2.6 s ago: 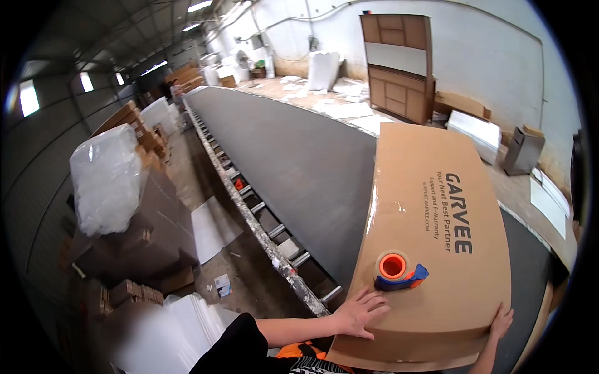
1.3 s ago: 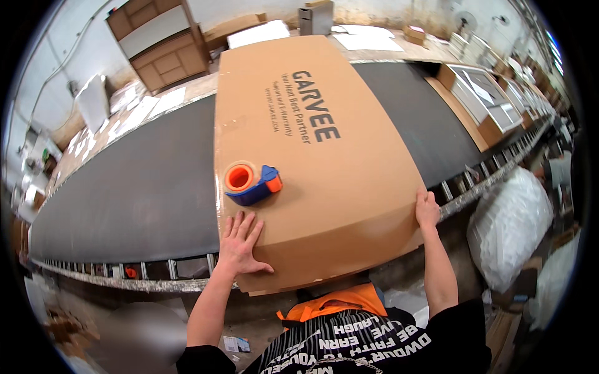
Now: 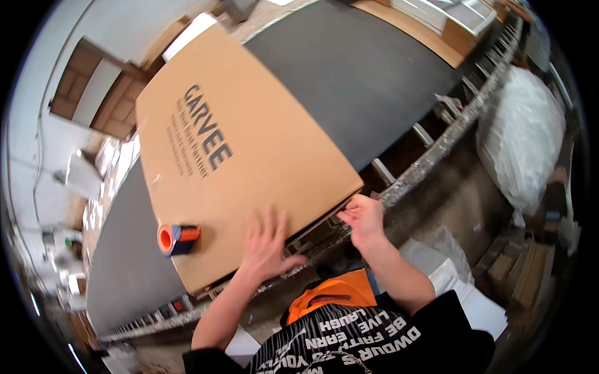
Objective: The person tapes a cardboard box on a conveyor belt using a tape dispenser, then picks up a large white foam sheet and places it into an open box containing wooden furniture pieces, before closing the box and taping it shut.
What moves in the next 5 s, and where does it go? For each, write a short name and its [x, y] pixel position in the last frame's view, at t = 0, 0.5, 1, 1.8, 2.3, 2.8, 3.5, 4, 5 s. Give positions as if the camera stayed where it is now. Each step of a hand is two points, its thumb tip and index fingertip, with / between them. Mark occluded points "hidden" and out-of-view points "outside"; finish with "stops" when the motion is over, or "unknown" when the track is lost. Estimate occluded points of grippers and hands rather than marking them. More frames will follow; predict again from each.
GARVEE cardboard box: [234, 161] [221, 159] [216, 163] [216, 170] [214, 180] [195, 185] [206, 183] [226, 168] [214, 191]
blue and orange tape dispenser: [177, 239] [173, 235] [211, 209] [322, 234] [353, 273] [159, 280] [260, 303] [365, 224] [217, 306]
left hand: [298, 252]/[280, 212] [328, 219]/[321, 182] [327, 221]/[321, 185] [311, 228]/[328, 175] [282, 244]/[277, 204] [222, 280]/[196, 258] [213, 283]/[190, 263] [202, 290]/[184, 271] [298, 248]/[306, 234]
right hand: [349, 202]/[354, 206] [181, 234]/[210, 219] [248, 196]/[252, 154] [339, 235]/[346, 225] [356, 264]/[363, 247] [199, 266]/[197, 252] [289, 289]/[288, 267] [381, 210]/[376, 203] [234, 300]/[247, 281]

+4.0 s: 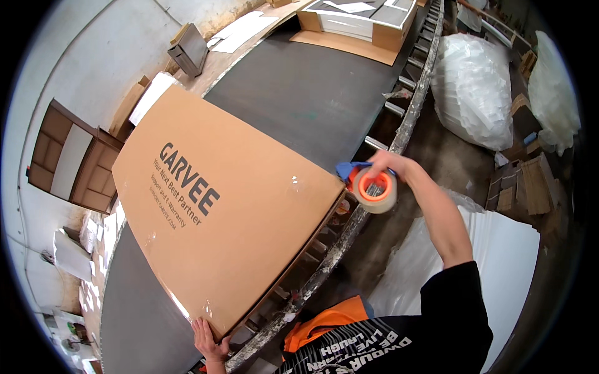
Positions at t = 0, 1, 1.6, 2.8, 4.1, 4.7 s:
GARVEE cardboard box: [217, 204] [214, 222] [193, 264] [206, 282] [219, 246] hidden
blue and orange tape dispenser: [369, 185] [263, 325] [204, 345] [232, 361] [337, 328] [321, 195]
left hand: [229, 335]/[204, 320] [314, 249]/[316, 235] [227, 340]/[228, 331] [218, 343]/[221, 331] [280, 280]/[296, 255] unknown
right hand: [374, 182]/[367, 181] [270, 325]/[276, 302] [204, 344]/[207, 331] [232, 357]/[237, 344] [337, 332]/[342, 312] [324, 197]/[307, 187]

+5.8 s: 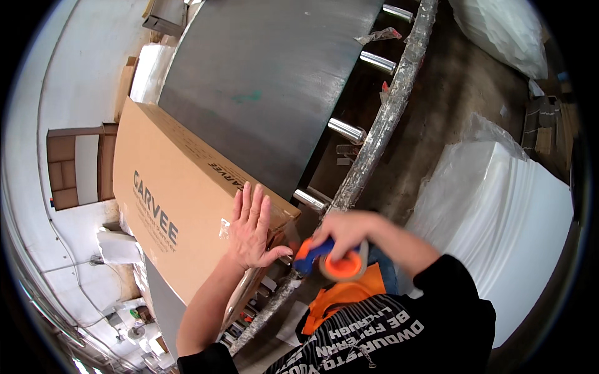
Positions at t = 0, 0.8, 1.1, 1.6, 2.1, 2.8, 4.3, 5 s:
GARVEE cardboard box: [187, 210] [178, 249] [183, 267] [187, 253] [178, 257] [179, 265] [191, 271] [212, 307]
blue and orange tape dispenser: [333, 259] [370, 233] [344, 284] [179, 245] [176, 339] stops
left hand: [292, 250]/[265, 194] [290, 242]/[281, 228] [283, 331]/[279, 325] [264, 352]/[262, 351] [245, 347]/[254, 341] [212, 332]/[218, 336] [192, 304]/[184, 303] [219, 335]/[206, 329]
right hand: [327, 253]/[303, 244] [368, 271]/[365, 229] [341, 312]/[338, 280] [176, 255]/[172, 239] [192, 142]/[202, 124] [227, 158]/[236, 140] [173, 161]/[183, 150] [234, 258]/[248, 243]

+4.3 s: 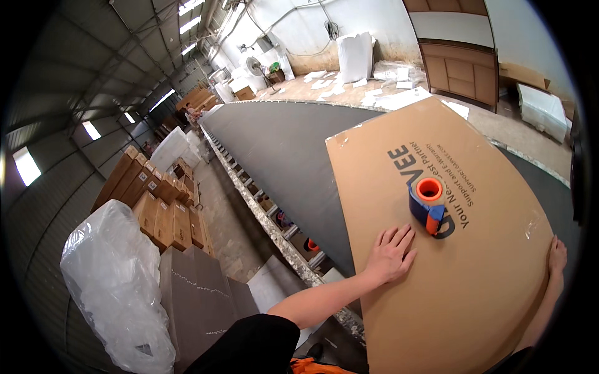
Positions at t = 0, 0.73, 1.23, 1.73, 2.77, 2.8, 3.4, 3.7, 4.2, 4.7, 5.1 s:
GARVEE cardboard box: [445, 238] [402, 281] [368, 292] [407, 271] [390, 246] [390, 243] [416, 206] [414, 199] [399, 192] [386, 196] [384, 192]
blue and orange tape dispenser: [428, 202] [428, 202] [428, 202] [428, 202] [428, 202] [428, 202] [428, 202] [428, 202] [447, 247] [456, 251] [449, 248]
left hand: [414, 253]/[412, 230] [346, 285]/[353, 256] [271, 320]/[277, 293] [279, 300]/[284, 278] [317, 309]/[336, 289] [318, 307]/[336, 289] [398, 299]/[424, 279] [404, 310]/[423, 294] [403, 301]/[431, 283] [388, 294]/[417, 271] [379, 283]/[403, 265]
right hand: [556, 238]/[556, 246] [492, 359]/[493, 364] outside outside [389, 360]/[402, 368] [390, 357]/[403, 369] [464, 266]/[485, 264] [419, 185]/[421, 169] [439, 242]/[450, 230] [446, 248]/[460, 220] [443, 241]/[463, 223]

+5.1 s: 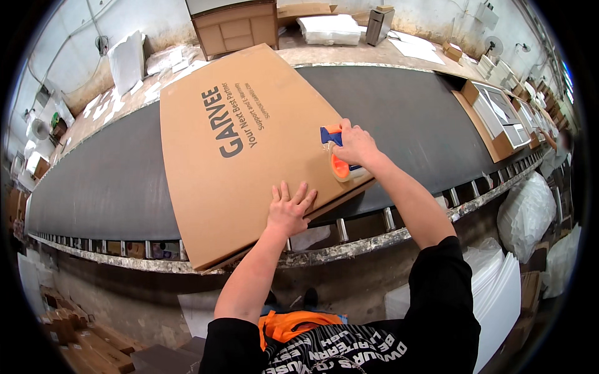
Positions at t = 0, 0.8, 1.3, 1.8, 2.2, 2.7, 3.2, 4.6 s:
GARVEE cardboard box: [253, 150] [260, 152] [252, 154] [242, 155] [239, 154] [247, 151] [256, 136] [211, 175]
blue and orange tape dispenser: [340, 154] [372, 210] [332, 247] [183, 235] [249, 272] [384, 210] [389, 216] [158, 270]
left hand: [307, 221]/[315, 191] [305, 223]/[313, 193] [303, 221]/[311, 192] [237, 259]/[223, 230] [228, 260]/[214, 230] [337, 217]/[322, 175] [339, 197]/[331, 166] [193, 270]/[198, 263]
right hand: [338, 150]/[342, 130] [370, 220]/[371, 212] [339, 248]/[342, 229] [237, 223]/[245, 211] [254, 281]/[259, 271] [386, 219]/[390, 196] [376, 225]/[361, 210] [166, 269]/[181, 259]

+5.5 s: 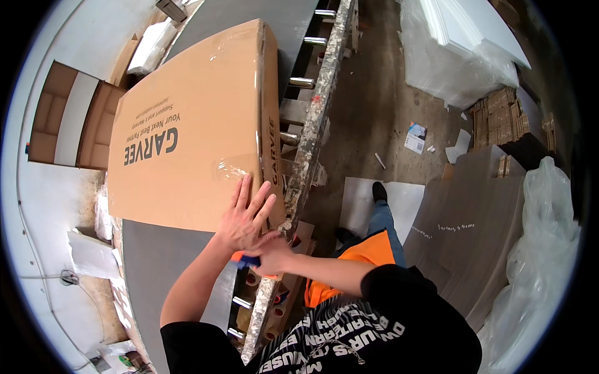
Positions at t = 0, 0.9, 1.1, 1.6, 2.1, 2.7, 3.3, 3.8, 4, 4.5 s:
GARVEE cardboard box: [197, 136] [192, 104] [197, 71] [195, 58] [192, 57] [187, 69] [181, 84] [183, 96] [180, 109] hidden
blue and orange tape dispenser: [256, 264] [339, 78] [293, 46] [305, 72] [290, 53] [291, 87] [244, 73] [301, 132] [328, 66] [372, 12]
left hand: [277, 236]/[273, 195] [271, 73]/[261, 61] [269, 54]/[244, 47] [258, 51]/[252, 56] [251, 53]/[235, 51] [223, 61]/[201, 68] [211, 73]/[196, 86] [228, 74]/[235, 87] [221, 81]/[224, 95] [373, 19]/[367, 19]
right hand: [259, 271]/[249, 252] [344, 75]/[332, 66] [295, 40]/[281, 41] [303, 67]/[290, 80] [292, 51]/[274, 58] [296, 82]/[281, 94] [245, 69]/[232, 82] [314, 125]/[300, 134] [338, 69]/[322, 68] [386, 10]/[386, 2]

